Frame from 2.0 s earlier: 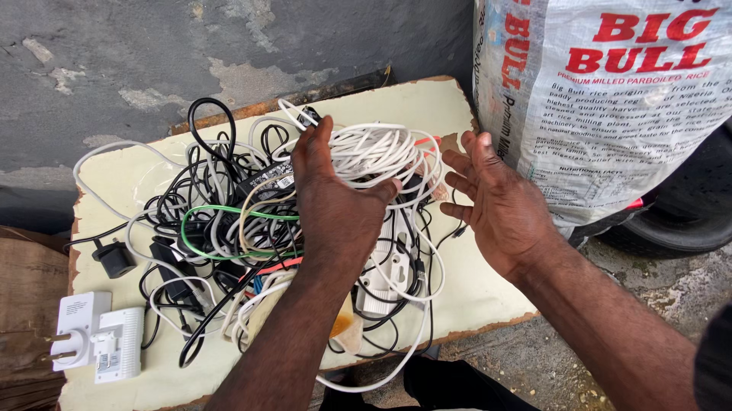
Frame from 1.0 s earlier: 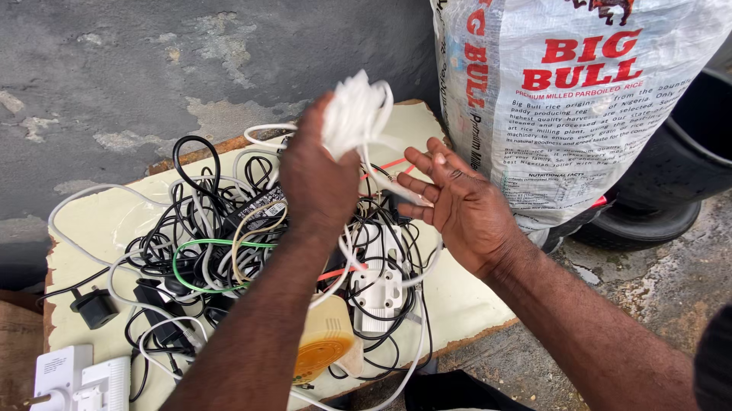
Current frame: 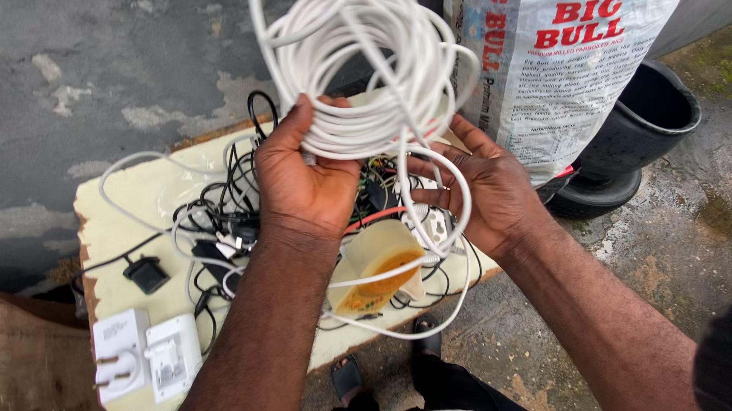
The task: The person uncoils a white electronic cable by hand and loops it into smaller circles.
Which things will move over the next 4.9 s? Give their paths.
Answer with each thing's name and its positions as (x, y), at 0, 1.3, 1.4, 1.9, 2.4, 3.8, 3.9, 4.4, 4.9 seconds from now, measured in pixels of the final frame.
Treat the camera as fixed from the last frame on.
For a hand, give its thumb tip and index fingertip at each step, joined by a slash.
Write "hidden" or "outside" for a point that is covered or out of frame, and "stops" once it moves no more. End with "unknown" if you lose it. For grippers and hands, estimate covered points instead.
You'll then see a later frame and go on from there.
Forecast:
long white cable: (360, 78) (490, 311) (469, 329) outside outside outside outside outside (449, 366)
left hand: (300, 100)/(311, 93) (457, 365)/(434, 315) (424, 379)/(415, 330) outside outside outside outside outside/(434, 379) (388, 336)/(434, 317)
right hand: (444, 151)/(434, 115) (544, 349)/(519, 287) (531, 354)/(514, 294) (473, 390)/(432, 364) outside outside/(430, 391) outside/(454, 390) (553, 362)/(498, 320) (557, 278)/(497, 265)

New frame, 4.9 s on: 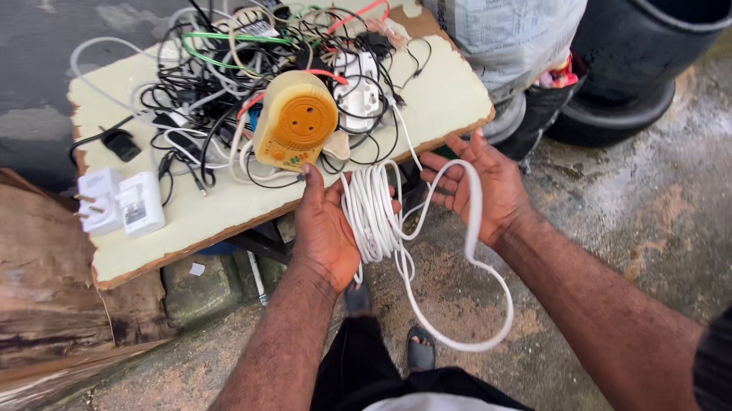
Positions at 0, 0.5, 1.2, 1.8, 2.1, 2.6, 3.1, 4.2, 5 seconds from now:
long white cable: (375, 217) (397, 207) (394, 243) (358, 289) (323, 296) (256, 270) (226, 286) (253, 271) (260, 298)
left hand: (302, 165)/(365, 174) (352, 141)/(396, 165) (381, 213)/(377, 203) (243, 267)/(260, 264) (229, 296)/(243, 301) (195, 276)/(203, 268) (181, 244)/(183, 246) (231, 274)/(234, 263) (238, 245)/(238, 222)
right hand: (481, 128)/(439, 137) (425, 157)/(423, 152) (431, 203)/(425, 199) (435, 224)/(430, 206) (388, 215)/(370, 206) (264, 202)/(244, 184) (230, 253)/(222, 217) (245, 225)/(231, 187) (201, 225)/(190, 181)

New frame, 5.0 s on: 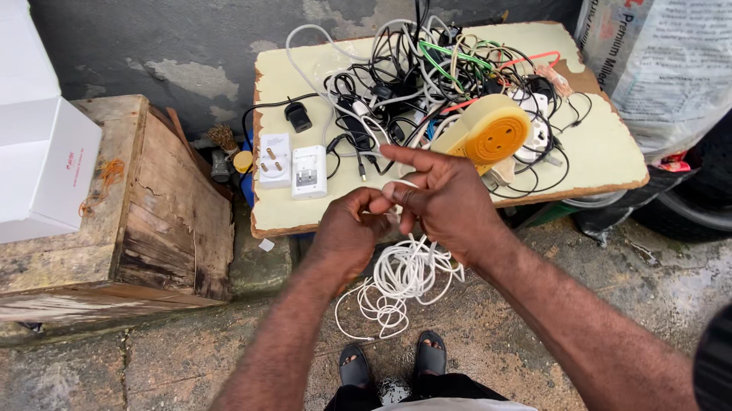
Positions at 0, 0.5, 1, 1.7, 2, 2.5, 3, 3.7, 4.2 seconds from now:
long white cable: (403, 268) (369, 275) (368, 318) (382, 296) (370, 303) (368, 266) (341, 273) (345, 262) (338, 262)
left hand: (383, 218)/(387, 199) (316, 174)/(325, 174) (309, 185)/(319, 177) (378, 272)/(374, 251) (365, 271)/(349, 242) (341, 255)/(336, 229) (314, 235)/(316, 205) (309, 260)/(330, 256) (290, 228)/(333, 231)
right hand: (391, 189)/(381, 151) (406, 270)/(395, 245) (371, 302)/(364, 293) (385, 256)/(374, 246) (395, 253)/(393, 245) (395, 212)/(386, 214) (384, 219)/(371, 209) (373, 205)/(351, 195) (375, 225)/(369, 208)

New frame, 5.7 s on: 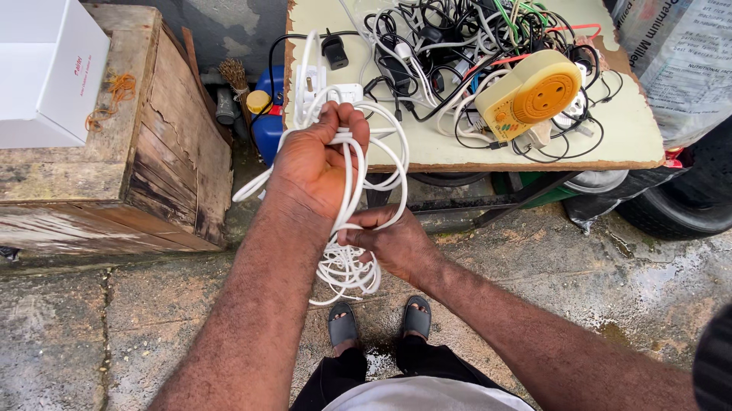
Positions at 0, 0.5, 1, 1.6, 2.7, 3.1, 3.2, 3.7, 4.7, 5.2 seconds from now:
long white cable: (352, 188) (348, 184) (364, 179) (365, 156) (365, 210) (384, 236) (356, 217) (346, 187) (341, 211) (341, 219)
left hand: (325, 103)/(336, 102) (286, 194)/(290, 187) (356, 237)/(358, 232) (332, 133)/(352, 147) (247, 245)/(291, 237) (331, 272)/(346, 274) (325, 249)/(351, 245) (371, 230)/(382, 218) (312, 150)/(301, 146) (325, 135)/(314, 130)
right hand: (345, 237)/(338, 231) (376, 138)/(360, 120) (406, 106)/(386, 94) (437, 178)/(452, 135) (469, 186)/(426, 197) (418, 203)/(387, 210) (402, 210)/(379, 213) (367, 208)/(373, 199) (381, 159)/(385, 144) (366, 136)/(364, 120)

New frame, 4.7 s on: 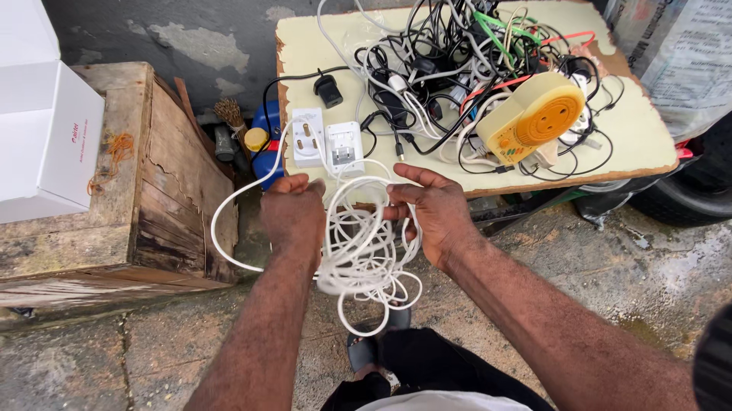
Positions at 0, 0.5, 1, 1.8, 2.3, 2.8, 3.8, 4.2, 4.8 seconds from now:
long white cable: (357, 245) (356, 250) (347, 251) (347, 260) (343, 290) (306, 322) (348, 302) (384, 296) (414, 305)
left hand: (322, 186)/(310, 181) (332, 165)/(320, 159) (281, 181)/(284, 180) (321, 194)/(323, 196) (319, 268)/(324, 288) (262, 286)/(253, 300) (348, 259)/(327, 230) (399, 250)/(394, 239) (399, 223)/(381, 208)
right hand: (393, 191)/(394, 173) (374, 166)/(370, 147) (362, 174)/(356, 146) (347, 201)/(340, 175) (350, 213)/(340, 183) (342, 253)/(335, 223) (376, 223)/(362, 216) (422, 193)/(405, 175) (448, 213)/(433, 191)

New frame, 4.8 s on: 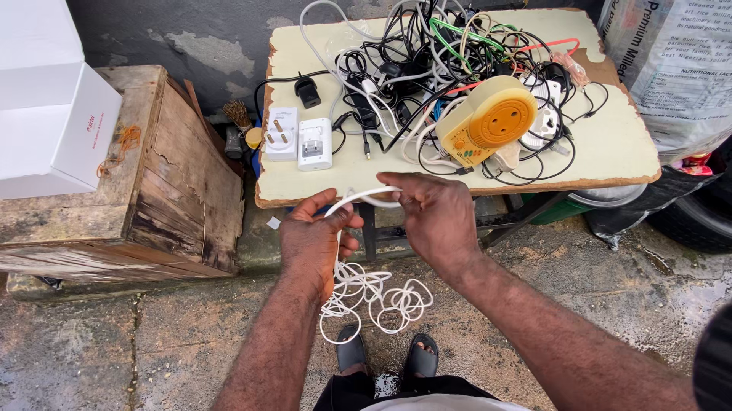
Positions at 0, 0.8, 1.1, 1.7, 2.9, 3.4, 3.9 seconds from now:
long white cable: (360, 285) (355, 281) (345, 280) (344, 289) (335, 296) (336, 295) (355, 307)
left hand: (352, 208)/(342, 195) (320, 191)/(320, 183) (310, 169)/(291, 185) (336, 150)/(353, 152) (276, 185)/(273, 176) (313, 172)/(323, 169) (357, 203)/(350, 173)
right hand: (396, 200)/(383, 178) (409, 207)/(400, 195) (368, 221)/(366, 183) (357, 160)/(353, 133) (390, 198)/(388, 190) (374, 196)/(373, 185) (391, 186)/(387, 173)

